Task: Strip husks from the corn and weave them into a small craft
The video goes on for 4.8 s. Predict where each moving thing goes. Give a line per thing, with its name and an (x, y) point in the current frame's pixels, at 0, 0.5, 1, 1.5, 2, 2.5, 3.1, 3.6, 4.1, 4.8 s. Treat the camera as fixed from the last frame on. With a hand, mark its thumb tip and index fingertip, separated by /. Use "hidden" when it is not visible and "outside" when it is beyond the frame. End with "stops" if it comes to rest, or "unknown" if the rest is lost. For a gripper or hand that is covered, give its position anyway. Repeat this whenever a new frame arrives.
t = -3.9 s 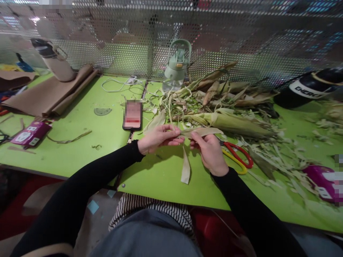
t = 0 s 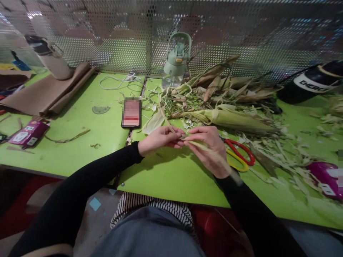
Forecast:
knotted pale green corn husk strips: (183, 138) (182, 134) (182, 134) (179, 134) (182, 137) (184, 138) (185, 140) (183, 140) (187, 144) (185, 149)
left hand: (181, 135)/(183, 135) (180, 133)/(182, 133) (181, 133)/(184, 132) (178, 131)/(181, 129) (183, 139)/(184, 134) (184, 140)/(184, 138) (187, 147)/(184, 144) (184, 141)/(181, 141) (189, 146)/(189, 150) (185, 147)/(186, 153)
right hand: (184, 142)/(184, 140) (184, 140)/(183, 136) (187, 140)/(182, 136) (182, 141)/(182, 138) (184, 139)/(184, 141) (188, 135)/(186, 134) (184, 141)/(186, 139) (196, 142)/(198, 146) (195, 134)/(187, 139) (194, 142)/(182, 139)

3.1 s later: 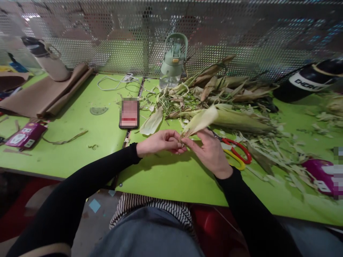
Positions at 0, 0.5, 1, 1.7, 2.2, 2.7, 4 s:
knotted pale green corn husk strips: (182, 139) (180, 139) (184, 144) (182, 148) (182, 151) (183, 155) (186, 152)
left hand: (184, 146)/(181, 143) (181, 140)/(178, 140) (186, 145)/(186, 149) (182, 147)/(184, 152) (183, 151)/(183, 156) (183, 156)/(181, 163) (186, 152)/(183, 157)
right hand: (181, 141)/(183, 139) (192, 141)/(195, 145) (191, 133)/(183, 138) (190, 141)/(179, 139) (196, 140)/(193, 130) (200, 135)/(199, 133) (198, 139)/(186, 136)

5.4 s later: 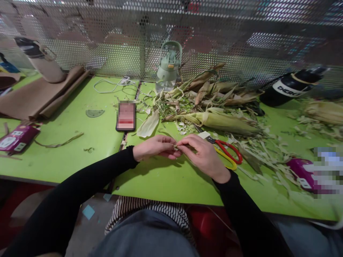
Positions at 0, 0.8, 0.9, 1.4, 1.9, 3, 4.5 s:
knotted pale green corn husk strips: (176, 147) (179, 146) (177, 147) (180, 146) (176, 147) (184, 147) (180, 142)
left hand: (178, 148)/(180, 149) (182, 149)/(182, 150) (182, 149)/(182, 150) (183, 149)/(183, 150) (185, 151)/(185, 149) (187, 143)/(186, 149) (181, 142)/(179, 148)
right hand: (178, 145)/(176, 148) (182, 146)/(178, 146) (182, 145)/(181, 145) (182, 143)/(181, 142) (178, 144)/(178, 146) (191, 137)/(189, 139) (182, 138)/(180, 142)

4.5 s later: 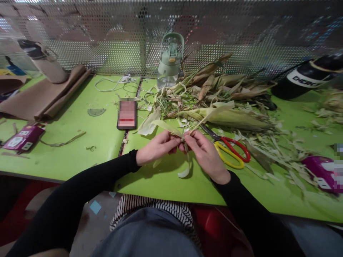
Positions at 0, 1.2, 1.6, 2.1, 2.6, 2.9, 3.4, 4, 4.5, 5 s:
knotted pale green corn husk strips: (183, 140) (187, 145) (182, 144) (188, 150) (186, 143) (185, 146) (179, 138) (180, 141) (184, 148) (185, 152)
left hand: (183, 140)/(181, 146) (186, 145)/(183, 148) (184, 147)/(179, 149) (192, 151)/(181, 161) (183, 142)/(187, 150) (187, 148)/(189, 155) (180, 133)/(185, 139) (181, 142)/(179, 148) (183, 146)/(184, 151) (187, 152)/(187, 157)
right hand: (185, 136)/(183, 140) (188, 134)/(182, 134) (180, 140)/(181, 139) (183, 138)/(186, 139) (187, 135)/(186, 138) (183, 138)/(185, 142) (179, 142)/(183, 150) (184, 136)/(182, 139) (183, 137)/(185, 140) (181, 137)/(183, 139)

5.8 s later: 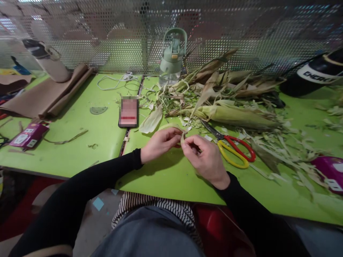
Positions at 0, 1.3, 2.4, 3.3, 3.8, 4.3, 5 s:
knotted pale green corn husk strips: (183, 137) (184, 142) (179, 137) (187, 145) (193, 151) (184, 139) (180, 135)
left hand: (182, 136)/(184, 136) (189, 145)/(190, 149) (179, 137)/(180, 142) (186, 148)/(183, 153) (189, 154)/(191, 155) (188, 143)/(187, 143) (185, 134)/(180, 134)
right hand: (182, 143)/(186, 151) (186, 133)/(187, 140) (181, 140)/(184, 144) (188, 135)/(187, 140) (192, 134)/(189, 142) (188, 136)/(190, 142) (184, 140)/(185, 139)

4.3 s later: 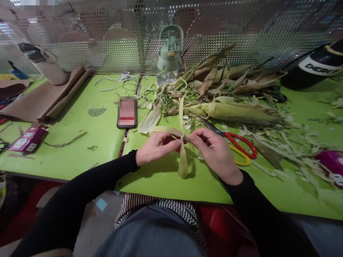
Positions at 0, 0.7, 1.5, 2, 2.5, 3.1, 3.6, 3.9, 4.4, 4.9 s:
knotted pale green corn husk strips: (183, 138) (179, 133) (179, 133) (184, 136) (185, 138) (190, 135) (183, 132) (183, 129) (176, 133) (177, 137)
left hand: (187, 141)/(186, 142) (184, 133)/(179, 133) (183, 133)/(180, 134) (185, 139)/(182, 138) (184, 141)/(182, 141) (182, 137)/(186, 133) (182, 133)/(185, 133) (180, 131)/(183, 133) (182, 132)/(182, 134) (180, 142)/(180, 147)
right hand: (187, 135)/(189, 141) (182, 139)/(184, 137) (184, 144)/(182, 148) (184, 136)/(187, 144) (189, 134)/(190, 146) (190, 130)/(193, 135) (183, 130)/(183, 135) (180, 127)/(185, 124) (176, 136)/(173, 135) (171, 137)/(172, 139)

